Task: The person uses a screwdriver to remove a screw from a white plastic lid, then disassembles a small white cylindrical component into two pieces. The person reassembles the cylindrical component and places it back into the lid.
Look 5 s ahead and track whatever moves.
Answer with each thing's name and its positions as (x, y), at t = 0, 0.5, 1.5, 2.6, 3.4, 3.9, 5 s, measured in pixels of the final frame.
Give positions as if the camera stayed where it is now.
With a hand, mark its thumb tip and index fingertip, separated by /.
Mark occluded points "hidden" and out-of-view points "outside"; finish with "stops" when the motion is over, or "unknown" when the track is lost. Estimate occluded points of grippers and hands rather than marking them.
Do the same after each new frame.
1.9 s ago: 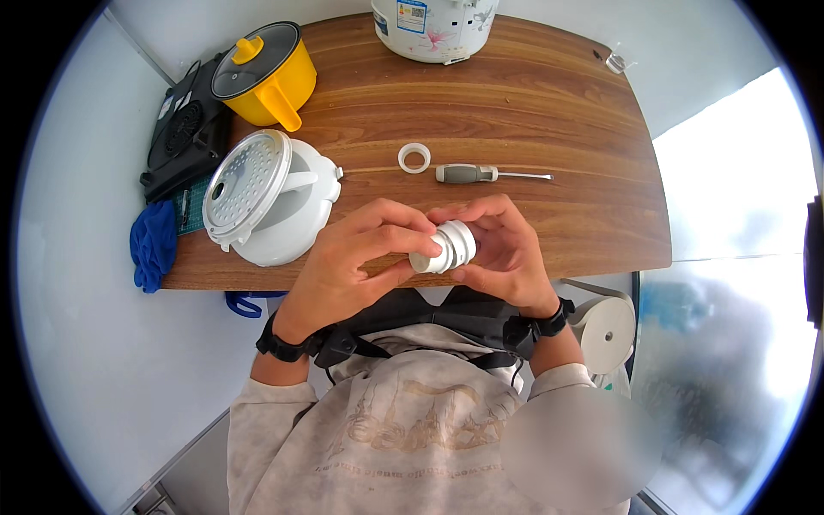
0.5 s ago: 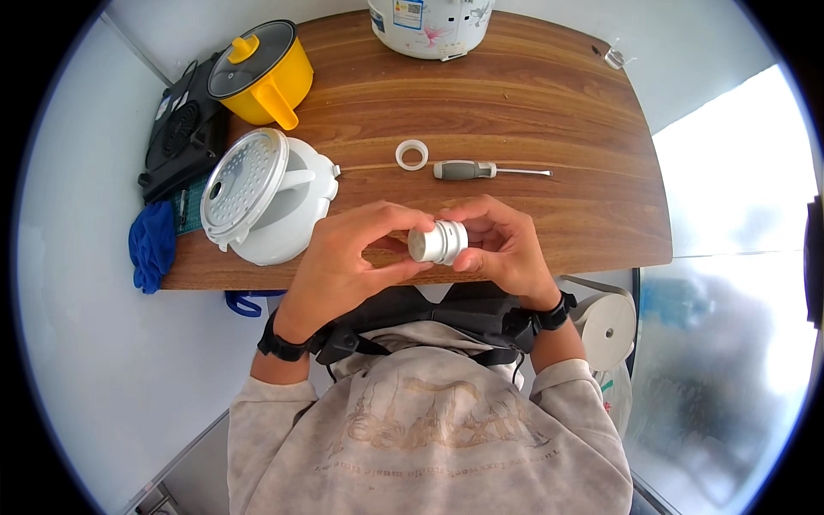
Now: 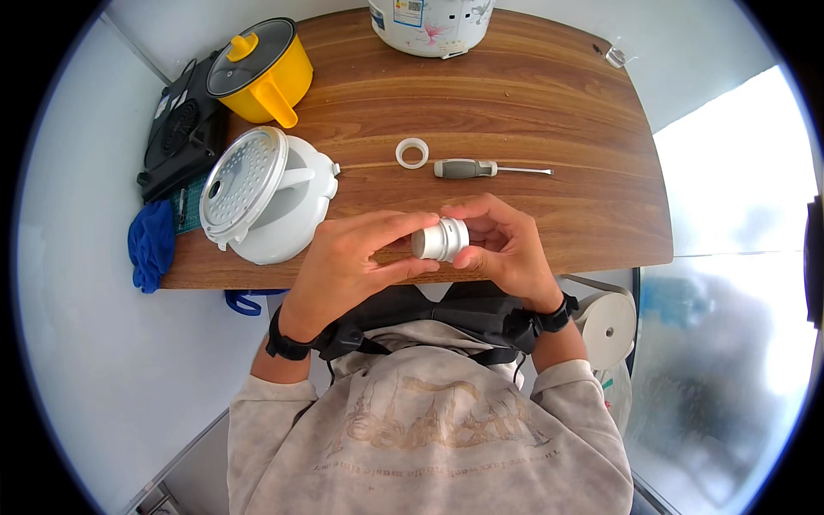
narrow white valve cylinder with spoked end: (429, 242) (432, 253) (429, 232) (424, 215) (412, 213) (433, 135) (426, 134)
wide white valve cap: (455, 238) (459, 248) (444, 229) (474, 194) (468, 211) (476, 147) (447, 132)
left hand: (430, 270)/(434, 220) (442, 272)/(438, 235) (427, 211)/(416, 218) (412, 165)/(400, 144) (420, 231)/(419, 200) (441, 161)/(433, 122) (432, 158)/(426, 113)
right hand: (453, 263)/(444, 213) (459, 263)/(443, 219) (430, 250)/(436, 212) (468, 208)/(478, 175) (463, 227)/(465, 190) (480, 159)/(474, 130) (442, 152)/(446, 117)

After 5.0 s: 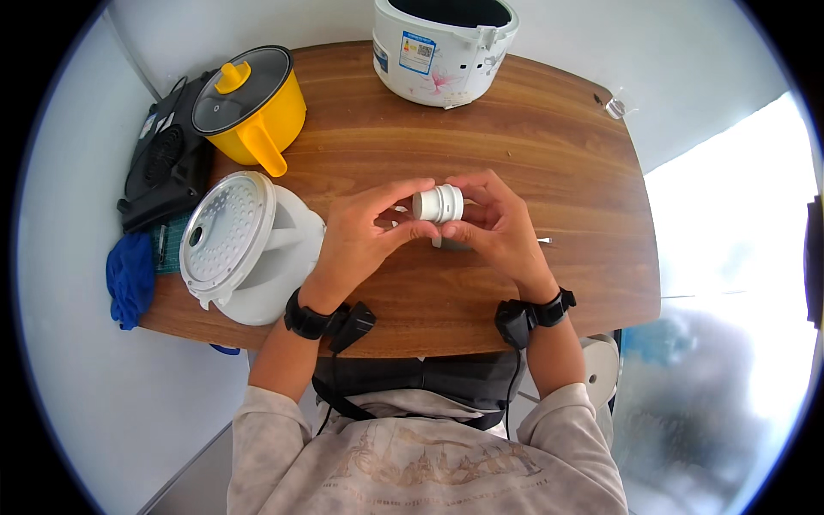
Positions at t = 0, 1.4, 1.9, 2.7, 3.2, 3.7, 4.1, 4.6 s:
narrow white valve cylinder with spoked end: (427, 205) (431, 213) (438, 206) (435, 216) (434, 216) (436, 220) stops
wide white valve cap: (451, 203) (457, 212) (453, 220) (454, 226) stops
left hand: (433, 232)/(429, 181) (440, 236)/(432, 194) (420, 207)/(435, 189) (433, 227)/(435, 196) (428, 226)/(431, 200) (430, 230)/(434, 201) (433, 233)/(435, 202) (434, 237)/(435, 205)
right hand: (444, 227)/(450, 185) (449, 228)/(445, 195) (475, 200)/(435, 211) (471, 197)/(440, 224) (471, 195)/(448, 228) (474, 195)/(445, 228) (473, 196)/(444, 228) (467, 200)/(448, 231)

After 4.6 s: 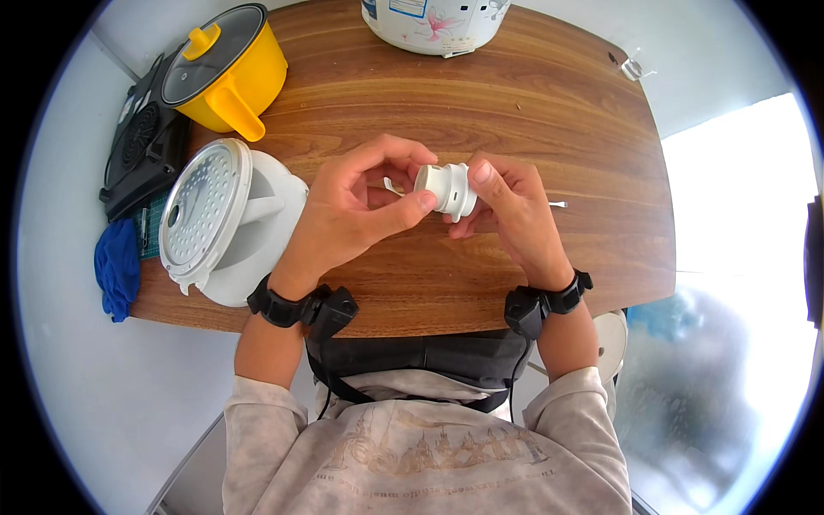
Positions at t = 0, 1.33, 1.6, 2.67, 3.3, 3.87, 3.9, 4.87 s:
left hand: (430, 202)/(431, 163) (433, 191)/(431, 171) (429, 180)/(427, 171) (427, 185)/(426, 168) (438, 211)/(433, 162) (445, 220)/(425, 163) (446, 223)/(426, 165) (432, 210)/(449, 151)
right hand: (471, 157)/(448, 194) (469, 154)/(443, 195) (454, 163)/(439, 195) (462, 175)/(427, 188) (481, 157)/(425, 207) (485, 157)/(426, 208) (486, 157)/(426, 208) (485, 159)/(428, 195)

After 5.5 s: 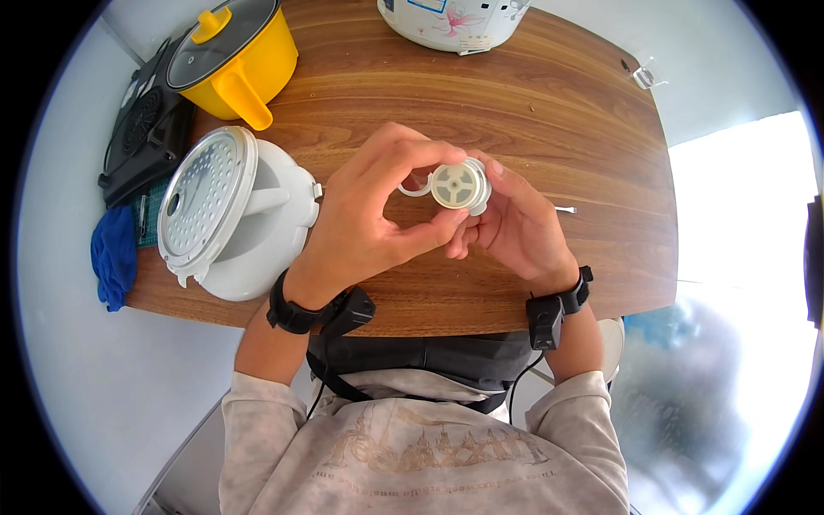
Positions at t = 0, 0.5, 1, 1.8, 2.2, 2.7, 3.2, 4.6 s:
narrow white valve cylinder with spoked end: (455, 185) (457, 184) (476, 179) (465, 176) (465, 176) (461, 177) (459, 200) (442, 181)
wide white valve cap: (478, 189) (479, 185) (451, 183) (435, 178) (437, 172) (435, 170) (439, 208) (418, 194)
left hand: (450, 210)/(458, 157) (454, 211)/(458, 158) (456, 212)/(455, 153) (450, 202)/(457, 149) (452, 206)/(443, 132) (446, 182)/(452, 154) (428, 170)/(455, 193) (411, 143)/(436, 173)
right hand: (498, 151)/(441, 173) (504, 153)/(442, 164) (504, 153)/(434, 158) (480, 179)/(482, 142) (464, 196)/(470, 152) (451, 201)/(465, 154) (434, 196)/(463, 192) (408, 174)/(440, 172)

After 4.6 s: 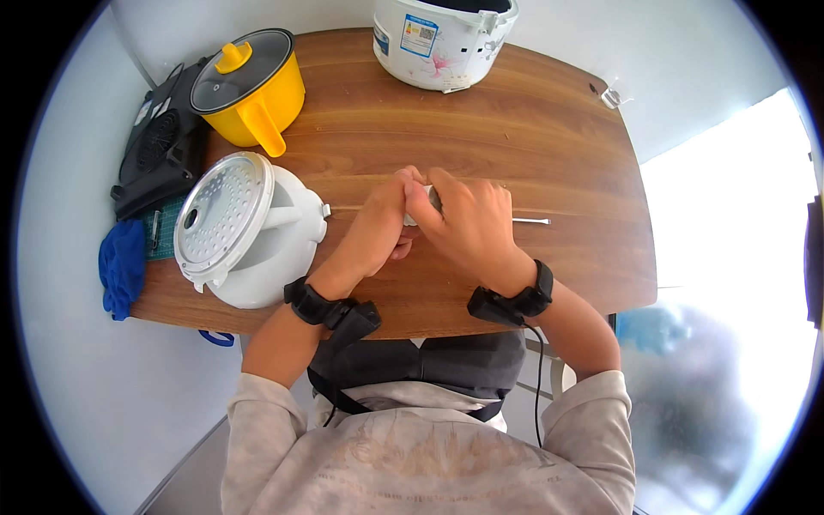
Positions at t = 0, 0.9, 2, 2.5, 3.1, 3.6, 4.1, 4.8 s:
narrow white valve cylinder with spoked end: (433, 198) (423, 187) (427, 194) (433, 195) (435, 192) (451, 187) (446, 194) (434, 206)
wide white valve cap: (413, 210) (400, 192) (406, 197) (415, 197) (414, 191) (412, 201) (405, 210) (409, 196)
left hand: (407, 167)/(427, 192) (393, 158)/(415, 183) (398, 162)/(419, 187) (405, 159)/(425, 184) (401, 157)/(430, 175) (392, 165)/(433, 175) (387, 169)/(428, 181) (397, 161)/(435, 174)
right hand: (405, 193)/(430, 192) (430, 205)/(424, 170) (429, 214)/(429, 176) (434, 217)/(436, 179) (437, 211)/(440, 174) (449, 205)/(455, 166) (448, 212)/(450, 166) (434, 225)/(438, 181)

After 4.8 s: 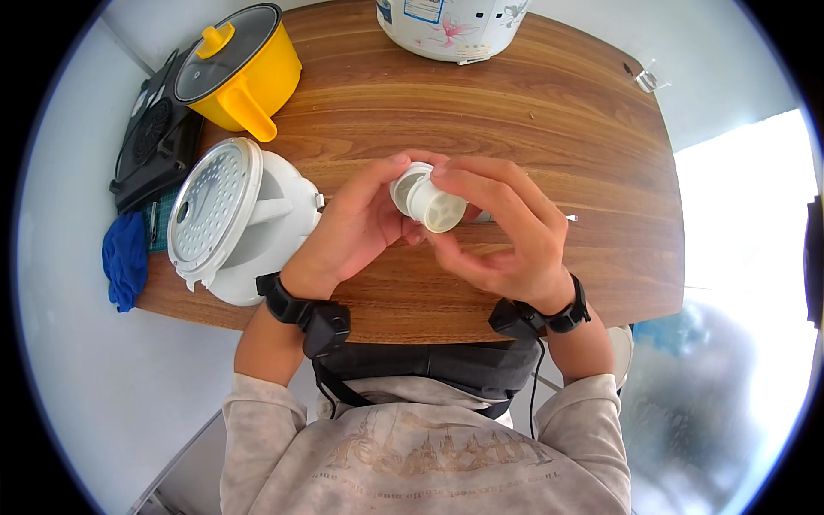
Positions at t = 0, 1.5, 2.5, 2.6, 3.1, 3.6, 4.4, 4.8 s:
narrow white valve cylinder with spoked end: (436, 205) (437, 185) (436, 190) (436, 189) (440, 193) (435, 201) (435, 210) (436, 209)
wide white valve cap: (411, 188) (414, 179) (411, 191) (411, 191) (411, 195) (406, 199) (410, 209) (409, 205)
left hand: (394, 147)/(444, 160) (395, 137)/(441, 156) (398, 136)/(433, 175) (398, 135)/(435, 175) (398, 135)/(438, 173) (399, 140)/(438, 185) (410, 164)/(437, 195) (407, 155)/(437, 182)
right hand: (438, 225)/(439, 176) (460, 198)/(431, 163) (443, 209)/(439, 162) (442, 210)/(439, 162) (448, 211)/(438, 162) (439, 219)/(430, 172) (429, 230)/(430, 185) (433, 225)/(434, 182)

